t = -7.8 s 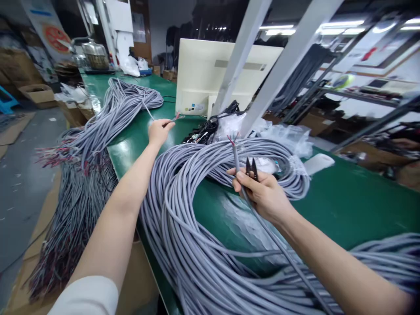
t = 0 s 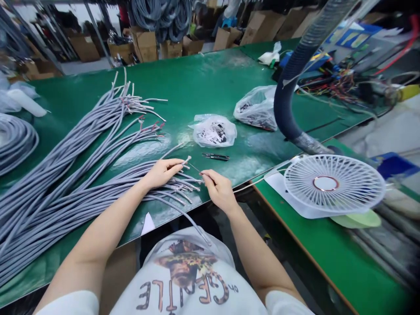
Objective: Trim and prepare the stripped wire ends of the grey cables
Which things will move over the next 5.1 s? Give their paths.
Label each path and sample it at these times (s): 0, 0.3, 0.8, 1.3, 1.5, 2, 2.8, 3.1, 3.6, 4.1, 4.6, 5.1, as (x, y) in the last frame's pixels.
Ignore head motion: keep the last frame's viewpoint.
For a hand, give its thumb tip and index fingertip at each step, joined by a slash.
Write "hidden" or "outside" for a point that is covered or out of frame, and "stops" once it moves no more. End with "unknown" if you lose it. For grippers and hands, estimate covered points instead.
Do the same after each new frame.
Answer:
thin black pick tool: (198, 171) (199, 171) (198, 169) (198, 171) (190, 176) (193, 166) (191, 162) (189, 162) (188, 165) (187, 169) (192, 160) (198, 165)
left hand: (183, 166)/(187, 164) (183, 168)/(187, 166) (184, 169)/(187, 166) (184, 171)/(189, 168) (183, 170)/(188, 169) (183, 166)/(186, 166) (178, 158)/(181, 164) (178, 158)/(182, 166) (181, 164)/(183, 170) (181, 167)/(184, 173) (178, 160)/(180, 169) (180, 164)/(181, 166)
right hand: (205, 176)/(198, 176) (205, 177)/(196, 172) (205, 176)/(196, 171) (203, 175)/(195, 172) (192, 179)/(186, 179) (199, 176)/(191, 167) (198, 171)/(189, 164) (195, 170)/(187, 162) (189, 167)/(183, 168) (187, 170)/(185, 175) (196, 166)/(189, 163) (201, 169)/(195, 166)

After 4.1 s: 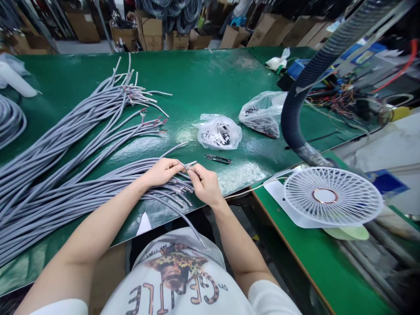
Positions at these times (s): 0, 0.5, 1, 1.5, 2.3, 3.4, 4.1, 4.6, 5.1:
thin black pick tool: (188, 169) (195, 161) (199, 166) (197, 168) (192, 165) (184, 159) (182, 161) (182, 160) (204, 164)
grey cables with frayed ends: (184, 166) (183, 159) (186, 163) (186, 164) (175, 151) (177, 151) (177, 150) (179, 150) (186, 163)
left hand: (184, 167)/(186, 174) (181, 160)/(182, 169) (183, 164)/(183, 166) (183, 166)/(183, 165) (177, 154)/(178, 164) (176, 152)/(174, 166) (176, 152)/(173, 165) (178, 154)/(174, 167) (184, 165)/(184, 170)
right hand: (190, 171)/(187, 176) (201, 168)/(193, 165) (204, 172)/(198, 168) (201, 171)/(195, 168) (197, 170)/(190, 168) (188, 164)/(180, 162) (186, 163)/(179, 164) (185, 162)/(178, 164) (211, 169)/(203, 166)

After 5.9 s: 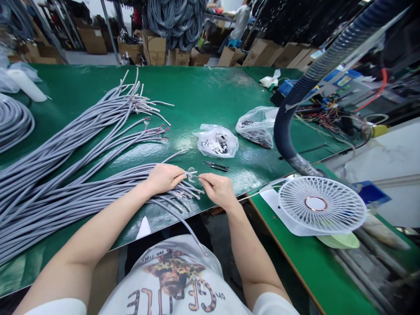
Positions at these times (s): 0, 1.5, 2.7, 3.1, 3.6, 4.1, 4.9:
left hand: (186, 176)/(185, 176) (184, 177)/(187, 176) (184, 175)/(184, 171) (184, 176)/(184, 173) (184, 176)/(184, 174) (184, 177)/(183, 173) (183, 175)/(192, 167)

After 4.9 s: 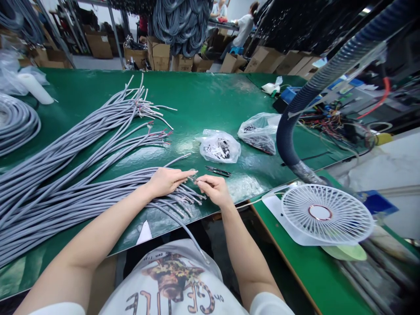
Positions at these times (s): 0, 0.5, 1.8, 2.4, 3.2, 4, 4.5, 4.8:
black thread snips: (219, 171) (219, 171) (219, 171) (219, 171) (219, 171) (219, 171) (214, 170) (230, 166)
thin black pick tool: (196, 180) (191, 178) hidden hidden hidden (228, 174) (233, 190) (233, 190)
grey cables with frayed ends: (190, 177) (187, 176) (188, 179) (184, 167) (182, 163) (178, 160) (187, 168) (191, 174)
left hand: (185, 179)/(194, 172) (186, 177)/(192, 168) (184, 182)/(188, 152) (185, 169)/(179, 142) (188, 169)/(187, 161) (183, 163)/(182, 161) (190, 171)/(188, 172) (196, 178)/(192, 178)
right hand: (197, 182)/(195, 185) (192, 181)/(187, 173) (185, 176)/(191, 181) (191, 168)/(185, 152) (188, 168)/(184, 172) (202, 169)/(198, 164) (217, 174)/(217, 171) (229, 169)/(227, 166)

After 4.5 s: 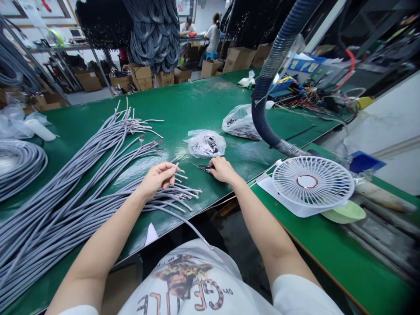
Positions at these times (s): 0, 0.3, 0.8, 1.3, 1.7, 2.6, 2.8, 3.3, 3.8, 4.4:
black thread snips: (207, 167) (217, 159) (195, 180) (193, 179) (197, 169) (195, 181) (191, 175) (193, 179) (191, 169) (190, 180)
grey cables with frayed ends: (175, 167) (179, 172) (179, 175) (180, 175) (181, 177) (185, 187) (177, 176) (179, 178) (179, 179) (176, 176)
left hand: (177, 169)/(177, 171) (183, 174)/(182, 176) (181, 172)/(180, 181) (180, 173)/(180, 182) (182, 174)/(179, 184) (188, 187)/(182, 196) (175, 174)/(175, 181) (179, 178)/(176, 188) (179, 180)/(177, 184) (175, 173)/(176, 179)
right hand: (209, 169)/(209, 167) (216, 162)/(214, 160) (193, 183)/(191, 185) (190, 182)/(189, 184) (198, 170)/(197, 171) (192, 184)/(191, 187) (184, 185)/(186, 187) (191, 179)/(179, 174) (180, 177)/(181, 180) (189, 179)/(177, 175)

